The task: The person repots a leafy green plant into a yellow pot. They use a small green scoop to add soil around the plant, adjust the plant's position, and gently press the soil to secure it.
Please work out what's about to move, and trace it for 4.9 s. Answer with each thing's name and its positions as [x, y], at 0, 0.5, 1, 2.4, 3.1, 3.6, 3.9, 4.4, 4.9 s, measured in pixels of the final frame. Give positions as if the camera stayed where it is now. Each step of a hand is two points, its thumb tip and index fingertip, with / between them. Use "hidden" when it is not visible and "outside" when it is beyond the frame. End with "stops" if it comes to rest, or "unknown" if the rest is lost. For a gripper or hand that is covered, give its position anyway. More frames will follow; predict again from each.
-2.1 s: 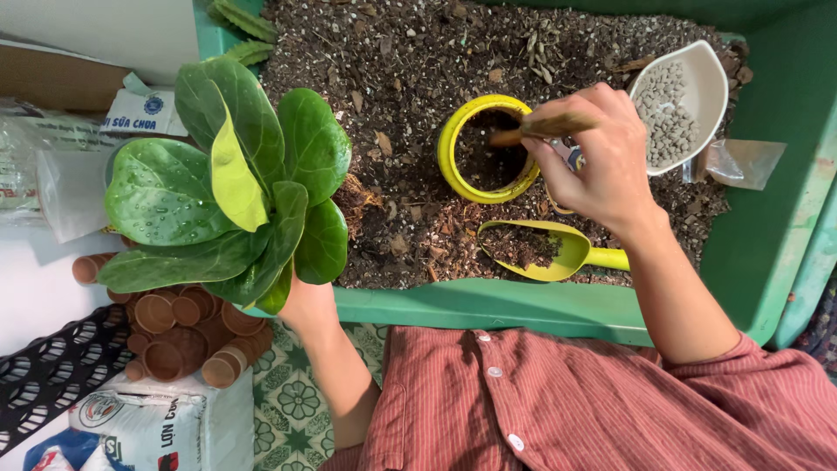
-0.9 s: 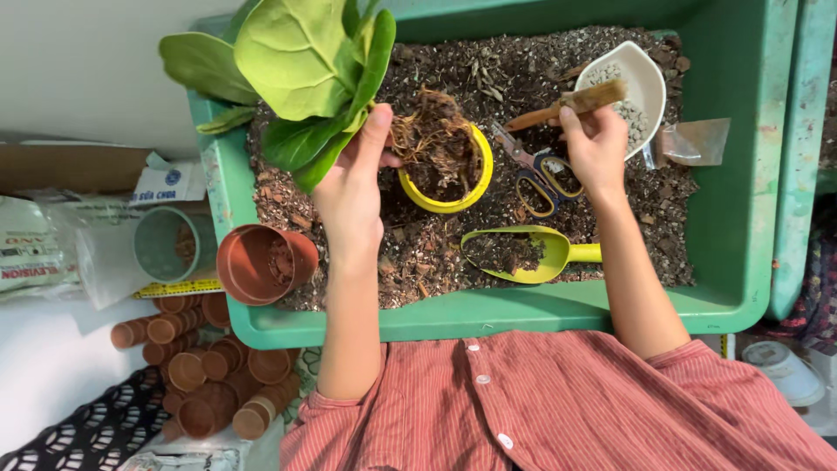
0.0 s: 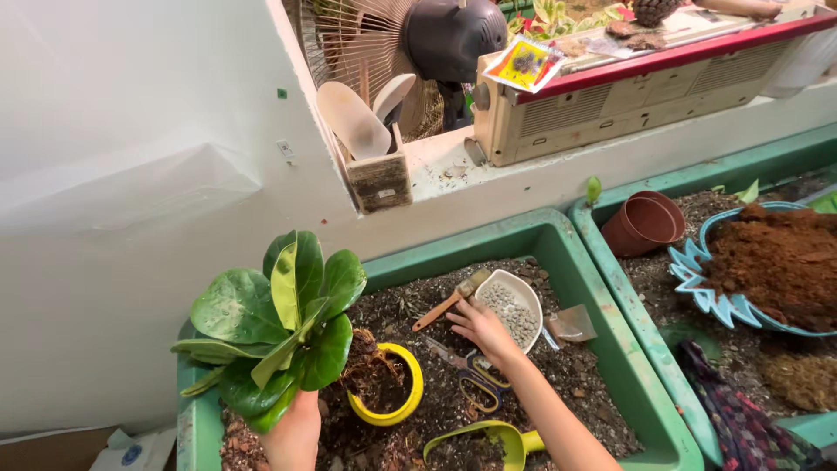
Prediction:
leafy green plant: [285, 330] [318, 336] [364, 368] [357, 377] [363, 378] [355, 375] [358, 377] [371, 376] [367, 376]
left hand: [314, 362]/[289, 345] [331, 389]/[297, 373] [354, 413]/[344, 396] [360, 421]/[334, 400] [365, 413]/[342, 394] [345, 413]/[330, 394] [341, 411]/[324, 392] [374, 406]/[341, 385] [371, 401]/[330, 381]
right hand: [463, 301]/[469, 296] [452, 348]/[442, 342] [438, 374]/[430, 368] [410, 372]/[400, 360] [436, 370]/[426, 361] [439, 371]/[428, 360] [439, 372]/[428, 362] [435, 378]/[428, 366] [426, 384]/[420, 373]

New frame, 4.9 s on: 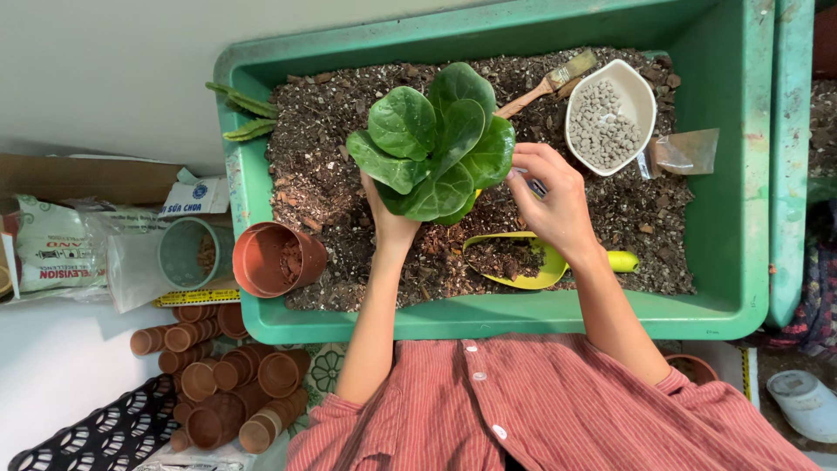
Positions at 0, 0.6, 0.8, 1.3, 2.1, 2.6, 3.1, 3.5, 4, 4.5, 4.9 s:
leafy green plant: [432, 147] [431, 145] [433, 147] [436, 143] [413, 99] [330, 35] outside outside outside outside outside
yellow ribbed pot: hidden hidden hidden hidden [427, 192] [388, 170] [370, 176] [356, 174] [363, 156] [401, 104] [406, 106]
left hand: [433, 176]/[387, 143] [430, 175]/[394, 145] [430, 177]/[396, 144] [436, 171]/[411, 147] [400, 150]/[398, 134] [368, 127]/[349, 60] [359, 99]/[332, 16] [349, 110]/[331, 23] [326, 96]/[310, 46] outside [379, 9]/outside
right hand: [507, 173]/[502, 159] [506, 179]/[501, 163] [504, 182]/[499, 164] [499, 182]/[494, 166] [412, 227]/[460, 131] [365, 217]/[456, 80] [346, 236]/[440, 54] [335, 232]/[420, 49] [356, 228]/[408, 26] [429, 200]/[419, 6] [436, 200]/outside

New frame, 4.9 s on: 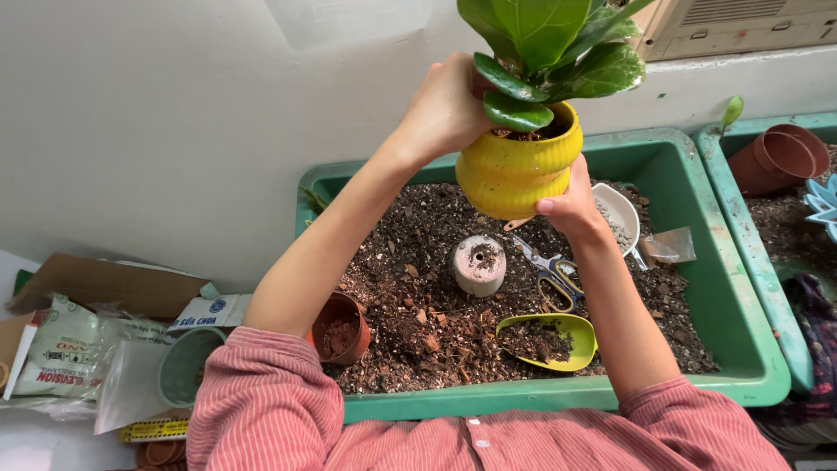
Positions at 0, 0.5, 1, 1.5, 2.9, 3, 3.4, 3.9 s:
leafy green plant: [547, 55] [547, 59] [495, 59] [496, 166] [494, 269] [494, 269] [509, 277] [500, 270]
yellow ribbed pot: [519, 164] [522, 165] [502, 152] [486, 238] hidden hidden hidden hidden
lime green scoop: [558, 341] [558, 341] [558, 341] [558, 341] [568, 384] [570, 386] [615, 336] [642, 246]
left hand: [523, 112]/[505, 94] [516, 111]/[499, 97] [482, 95]/[501, 90] [469, 191]/[476, 169] [486, 291]/[472, 263] [487, 294]/[468, 264] [495, 286]/[462, 268] [512, 300]/[457, 287]
right hand: [540, 201]/[528, 125] [540, 205]/[530, 124] [463, 191]/[577, 108] [458, 250]/[524, 196] [590, 377]/[601, 376] [593, 378]/[608, 384] [642, 325]/[655, 340] [659, 224]/[672, 234]

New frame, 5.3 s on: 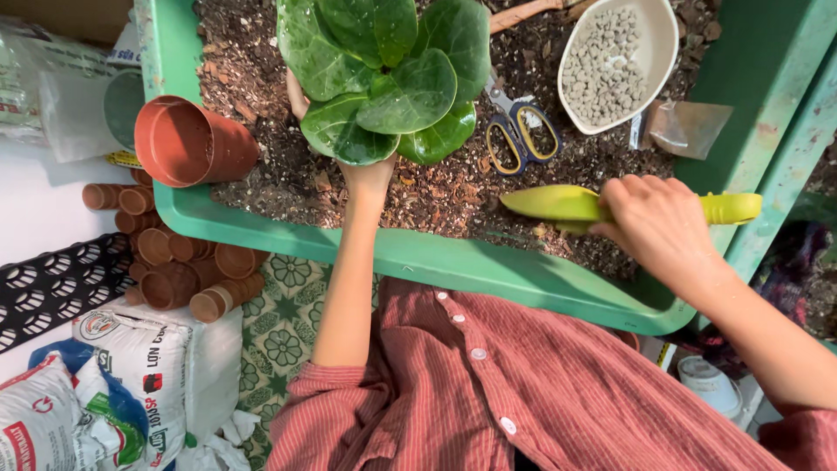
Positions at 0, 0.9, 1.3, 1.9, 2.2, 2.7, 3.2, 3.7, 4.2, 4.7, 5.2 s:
leafy green plant: [386, 76] [382, 88] [380, 62] [384, 59] [384, 59] [384, 59] [384, 59] [384, 59] [384, 59] [384, 59] [392, 46]
lime green scoop: [588, 207] [492, 210] [493, 200] [319, 141] [263, 73] [255, 99] [253, 96] [356, 170] [490, 202] [558, 190] [520, 187]
left hand: [397, 132]/[377, 112] [407, 111]/[275, 79] [409, 118]/[300, 60] [223, 181]/[208, 171] [114, 198]/[100, 194] [109, 194]/[97, 192] [113, 195]/[108, 194] [120, 203]/[116, 197] [268, 194]/[256, 187] [427, 143]/[341, 115] [406, 98]/[328, 77]
right hand: [590, 229]/[615, 205] [518, 230]/[494, 190] [511, 240]/[493, 182] [331, 207]/[341, 138] [276, 136]/[282, 66] [248, 149]/[260, 82] [252, 121]/[266, 80] [364, 198]/[360, 160] [515, 217]/[510, 188] [597, 209]/[588, 191] [567, 193]/[554, 176]

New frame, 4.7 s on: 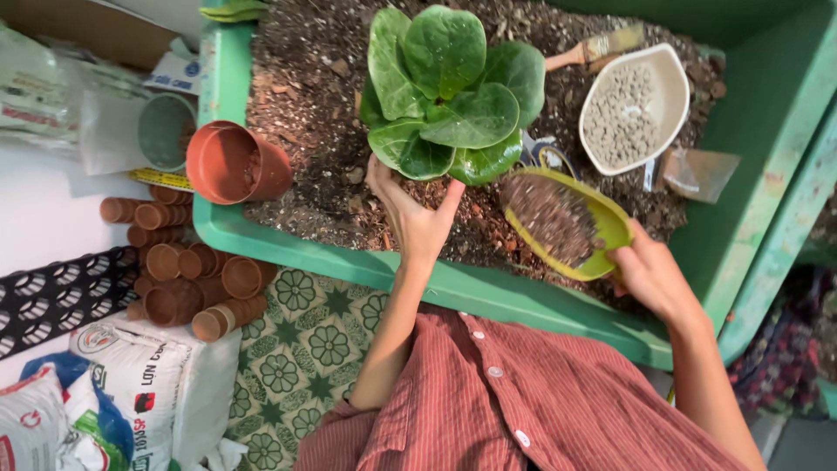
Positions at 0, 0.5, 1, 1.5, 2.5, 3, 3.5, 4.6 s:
leafy green plant: [449, 98] [440, 95] [442, 92] [383, 114] [440, 101] [444, 104] outside outside
yellow ribbed pot: [359, 126] [359, 126] [359, 126] [359, 126] hidden hidden [466, 26] [519, 126]
lime green scoop: [575, 229] [542, 227] [602, 173] [647, 114] [510, 232] [518, 257] stops
left hand: [459, 179]/[384, 151] [443, 138]/[376, 117] [430, 123]/[375, 110] [368, 154]/[365, 137] [471, 160]/[426, 122] [469, 164]/[395, 106] [505, 119]/outside [500, 37]/outside
right hand: [615, 248]/[605, 232] [586, 232]/[573, 216] [641, 186]/[629, 192] [676, 119]/[667, 135] [528, 207]/[538, 182] [442, 183]/[445, 136] [437, 118]/outside [485, 161]/[536, 34]

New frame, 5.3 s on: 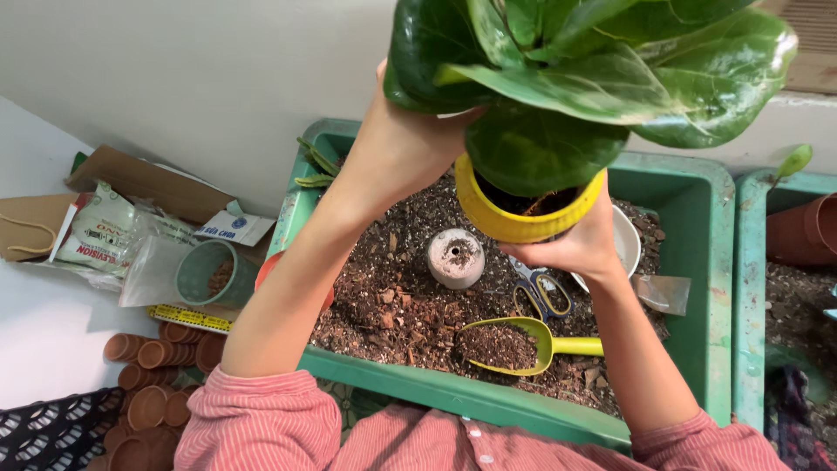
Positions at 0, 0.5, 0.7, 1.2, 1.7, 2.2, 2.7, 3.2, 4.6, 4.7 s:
leafy green plant: [569, 76] [587, 107] [568, 78] [568, 21] [562, 1] outside outside outside [479, 119] [478, 119]
yellow ribbed pot: [527, 203] [502, 217] [512, 199] [518, 150] [525, 131] [547, 84] [541, 73] [493, 68] [471, 197] [471, 198]
left hand: [498, 100]/[496, 69] [493, 133]/[506, 124] [499, 115]/[509, 104] [515, 99]/[515, 58] [503, 69]/[510, 29] [550, 18]/outside [514, 18]/outside outside [456, 155]/[455, 135] [452, 157]/[455, 139]
right hand: [506, 248]/[560, 140] [501, 251]/[520, 173] [502, 237]/[533, 137] [504, 208]/[548, 92] [519, 190]/[558, 65] [554, 148]/[575, 43] [496, 138]/[618, 19] [445, 126]/[606, 36] [472, 223]/[488, 163] [472, 224]/[488, 161]

